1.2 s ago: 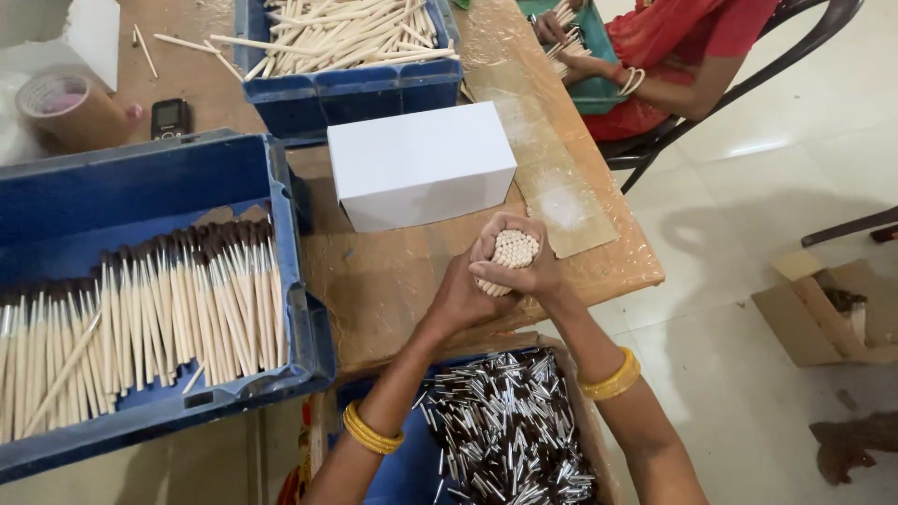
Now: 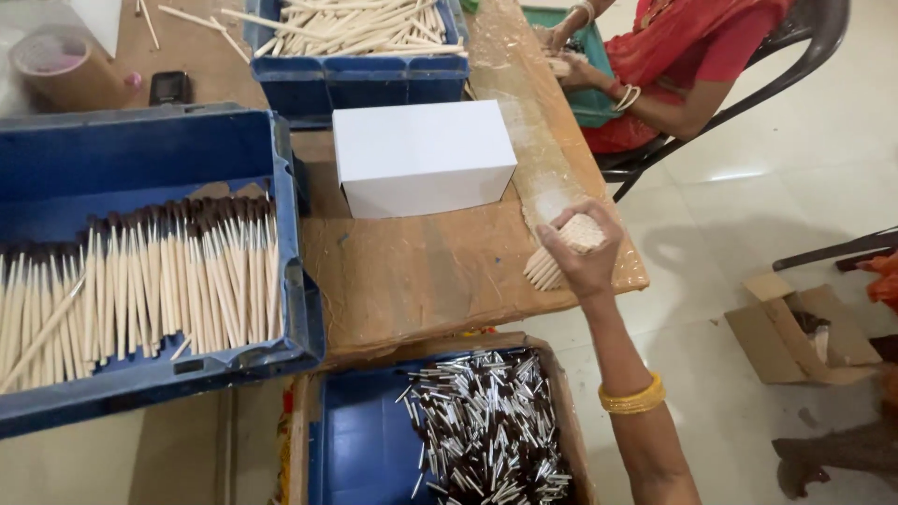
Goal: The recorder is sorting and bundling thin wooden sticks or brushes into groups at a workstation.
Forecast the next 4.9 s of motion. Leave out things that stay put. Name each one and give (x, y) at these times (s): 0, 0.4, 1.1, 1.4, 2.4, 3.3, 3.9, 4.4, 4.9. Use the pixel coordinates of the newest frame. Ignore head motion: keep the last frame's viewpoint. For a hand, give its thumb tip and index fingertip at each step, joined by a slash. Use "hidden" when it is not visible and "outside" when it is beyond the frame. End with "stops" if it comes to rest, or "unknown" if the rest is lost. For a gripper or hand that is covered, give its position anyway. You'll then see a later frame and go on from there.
bundle of wooden sticks: (567, 248) (582, 252) (589, 249) (597, 244) (505, 157) (612, 142) (622, 228) (562, 106) (611, 178)
white cardboard box: (424, 157) (452, 151) (459, 192) (432, 136) (404, 126) (450, 164) (423, 162) stops
right hand: (553, 225)/(573, 222) (562, 230)/(581, 229) (567, 229)/(585, 227) (586, 217)/(604, 214) (509, 120)/(522, 120) (607, 109)/(628, 112) (618, 201)/(632, 199) (554, 78)/(569, 75) (601, 149)/(615, 147)

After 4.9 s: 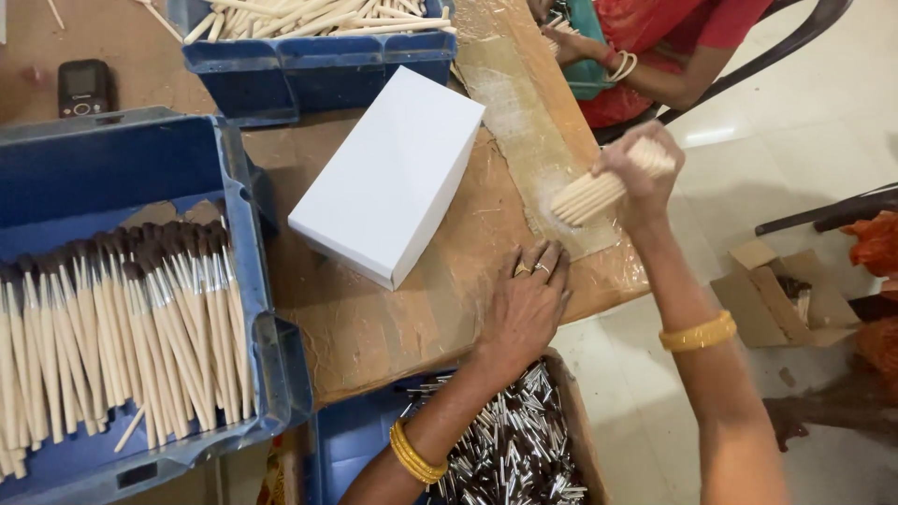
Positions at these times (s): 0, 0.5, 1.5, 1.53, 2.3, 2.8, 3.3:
bundle of wooden sticks: (612, 182) (540, 164) outside outside outside outside outside
left hand: (568, 293)/(562, 253) (540, 319)/(555, 295) outside/(444, 483) outside/(442, 480) outside/(393, 483) outside/(403, 500) outside/(381, 502)
right hand: (601, 147)/(618, 144) (526, 132)/(545, 122) outside outside outside/(388, 476) outside/(410, 490) (416, 473)/(426, 469)

